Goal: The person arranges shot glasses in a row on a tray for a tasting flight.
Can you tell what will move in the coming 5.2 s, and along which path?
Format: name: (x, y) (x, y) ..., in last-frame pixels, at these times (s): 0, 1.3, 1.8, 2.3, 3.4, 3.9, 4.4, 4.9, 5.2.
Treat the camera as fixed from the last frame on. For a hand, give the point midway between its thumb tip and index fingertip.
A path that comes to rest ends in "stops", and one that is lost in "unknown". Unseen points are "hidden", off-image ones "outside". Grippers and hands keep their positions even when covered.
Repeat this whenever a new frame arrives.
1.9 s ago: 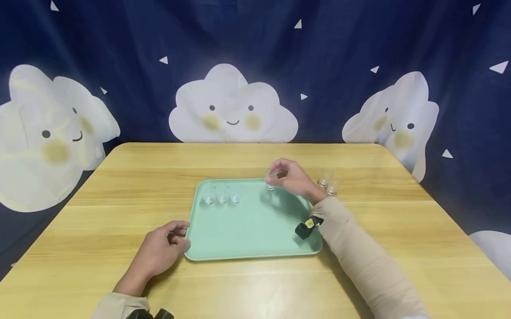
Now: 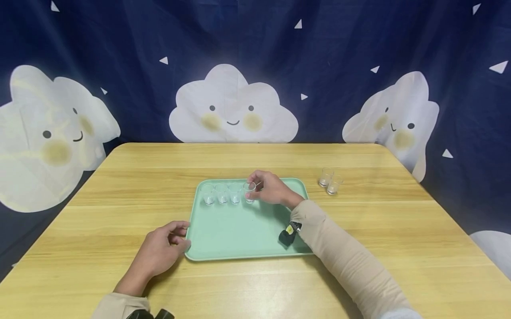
clear shot glass: (334, 185) (334, 185) (334, 185) (334, 185) (323, 185) (304, 181) (280, 184) (266, 190) (264, 190)
right hand: (245, 191) (269, 177) (318, 165) (342, 175) (323, 181) (303, 177) (279, 183) (264, 187) (262, 188)

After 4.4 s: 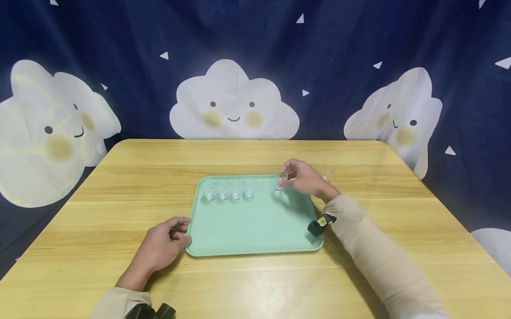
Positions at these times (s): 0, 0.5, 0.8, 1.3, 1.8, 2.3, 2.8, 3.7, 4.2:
clear shot glass: (281, 181) (267, 187) (265, 187) stops
clear shot glass: (328, 173) (328, 173) (328, 173) (328, 173) (328, 173) (328, 173) (328, 173) (319, 175) (302, 177)
right hand: (279, 180) (265, 184) (262, 185) (261, 186) (273, 175) (321, 149) (329, 162) (317, 168) (298, 173)

